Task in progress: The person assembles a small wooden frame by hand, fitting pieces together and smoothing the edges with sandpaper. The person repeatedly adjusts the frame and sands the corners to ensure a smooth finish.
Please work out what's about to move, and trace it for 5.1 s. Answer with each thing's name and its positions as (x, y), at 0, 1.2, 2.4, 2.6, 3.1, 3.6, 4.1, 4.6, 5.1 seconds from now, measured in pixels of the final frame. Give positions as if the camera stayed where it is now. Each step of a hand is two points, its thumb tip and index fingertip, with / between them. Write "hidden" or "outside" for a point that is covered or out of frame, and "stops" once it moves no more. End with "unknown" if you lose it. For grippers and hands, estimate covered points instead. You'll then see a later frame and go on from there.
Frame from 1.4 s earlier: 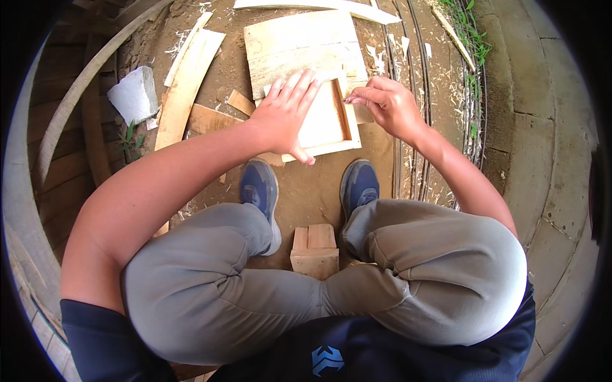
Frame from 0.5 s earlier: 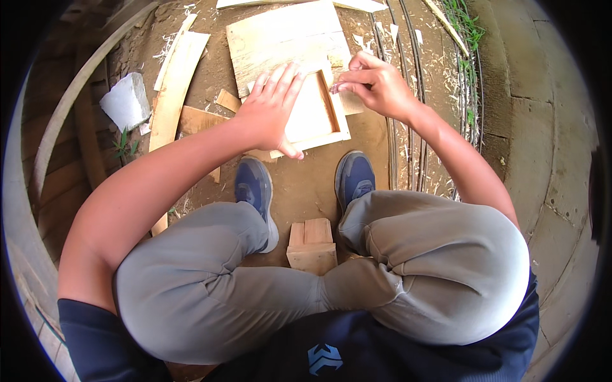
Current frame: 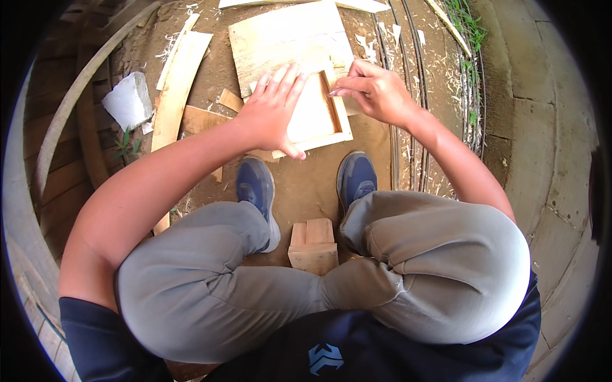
folded reddish sandpaper: (336, 93) (330, 90) (352, 87) (365, 63) (334, 92) (340, 92) (328, 92) (355, 70) (329, 93)
right hand: (343, 92)/(338, 91) (339, 92)/(332, 86) (361, 87)/(354, 84) (370, 63)/(364, 61) (336, 93)/(332, 86) (341, 94)/(340, 86) (336, 93)/(332, 86) (359, 72)/(356, 68) (332, 95)/(330, 90)

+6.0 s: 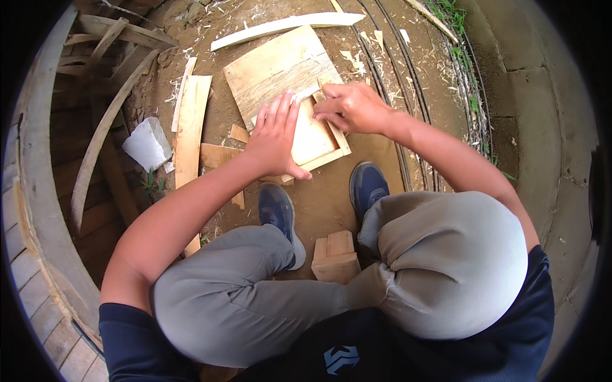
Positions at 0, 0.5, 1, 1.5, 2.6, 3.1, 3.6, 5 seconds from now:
folded reddish sandpaper: (318, 116) (348, 75) (370, 75) (343, 100) (340, 92) (343, 90) (339, 89) (353, 105)
right hand: (322, 117)/(317, 115) (350, 78)/(348, 72) (370, 76)/(367, 68) (344, 104)/(331, 91) (329, 108)/(329, 80) (335, 105)/(327, 77) (325, 107)/(327, 78) (355, 105)/(333, 93)

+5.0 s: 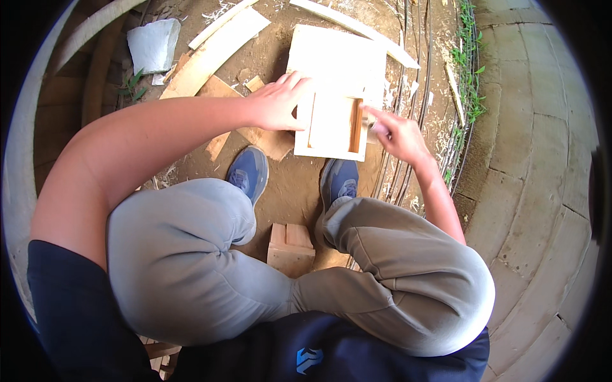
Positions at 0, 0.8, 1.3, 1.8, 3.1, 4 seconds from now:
small square wooden frame: (330, 122) (331, 123) (335, 123) (329, 125) (333, 128) (339, 134)
folded reddish sandpaper: (379, 127) (380, 106) (386, 111) (383, 111) (380, 120) (388, 113)
left hand: (299, 124)/(311, 79) (310, 96)/(308, 86) (317, 99)/(315, 90) (307, 96)/(308, 87) (318, 112)/(327, 95) (319, 104)/(325, 91)
right hand: (380, 127)/(370, 108) (359, 117)/(375, 93) (361, 125)/(375, 103) (357, 120)/(373, 99) (353, 136)/(363, 101) (352, 129)/(368, 99)

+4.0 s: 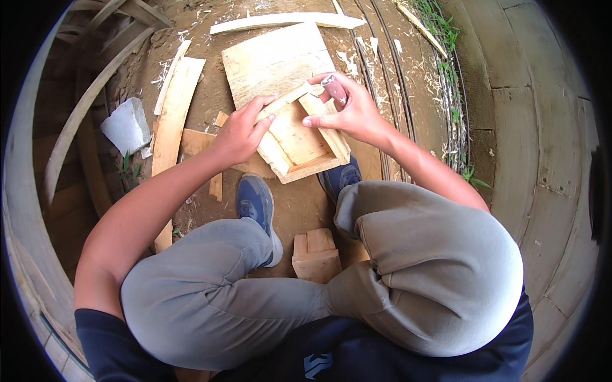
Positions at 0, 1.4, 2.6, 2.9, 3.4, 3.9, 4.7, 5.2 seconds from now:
small square wooden frame: (301, 134) (285, 130) (285, 103) (285, 88) (287, 87) (295, 97) stops
folded reddish sandpaper: (335, 89) (344, 82) (336, 78) (343, 66) (343, 67) (361, 54) (356, 60) (351, 63)
left hand: (270, 115)/(272, 100) (255, 108)/(259, 92) (248, 91)/(244, 68) (254, 81)/(253, 54) (265, 79)/(262, 53) (273, 75)/(267, 58) (267, 77)/(265, 57) (268, 83)/(267, 62)
right hand: (306, 125)/(310, 86) (304, 108)/(313, 98) (299, 115)/(300, 76) (309, 95)/(312, 61) (319, 87)/(316, 42) (325, 76)/(327, 49) (319, 90)/(328, 68) (316, 96)/(334, 80)

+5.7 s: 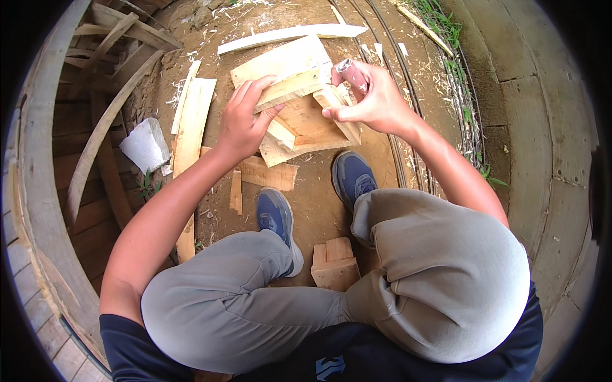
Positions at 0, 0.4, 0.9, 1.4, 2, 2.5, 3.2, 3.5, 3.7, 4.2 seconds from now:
small square wooden frame: (303, 108) (294, 94) (280, 83) (298, 91) (278, 84) (284, 89) stops
folded reddish sandpaper: (353, 75) (356, 66) (341, 100) (331, 127) stops
left hand: (280, 104)/(274, 78) (267, 99)/(261, 73) (247, 91)/(247, 65) (261, 107)/(271, 79) (255, 99)/(259, 72) (257, 102)/(263, 75) (259, 101)/(263, 74) (259, 102)/(263, 77) stops
right hand: (327, 114)/(342, 91) (326, 94)/(331, 59) (338, 109)/(342, 105) (335, 98)/(336, 83) (339, 88)/(338, 79) (320, 89)/(315, 64) (318, 91)/(322, 70) (317, 94)/(321, 72) (317, 96)/(321, 75) (317, 97)/(319, 79)

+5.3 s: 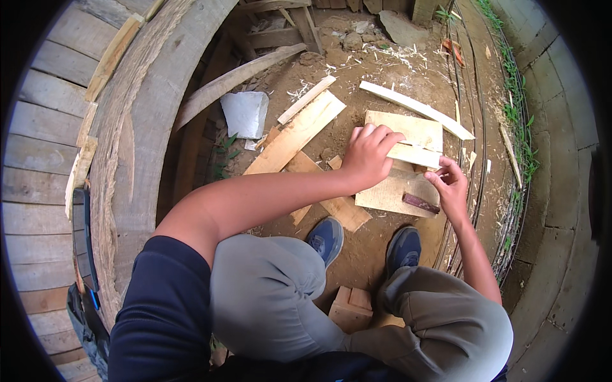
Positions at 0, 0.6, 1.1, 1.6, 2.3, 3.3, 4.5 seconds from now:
left hand: (386, 156)/(401, 138) (382, 154)/(398, 137) (380, 154)/(397, 136) (376, 154)/(392, 135) (408, 174)/(404, 136) (419, 181)/(429, 147) (418, 174)/(428, 144)
right hand: (425, 175)/(432, 161) (423, 175)/(430, 145) (424, 173)/(429, 145) (422, 170)/(423, 151) (431, 173)/(437, 152) (427, 177)/(439, 160) (447, 184)/(450, 153)

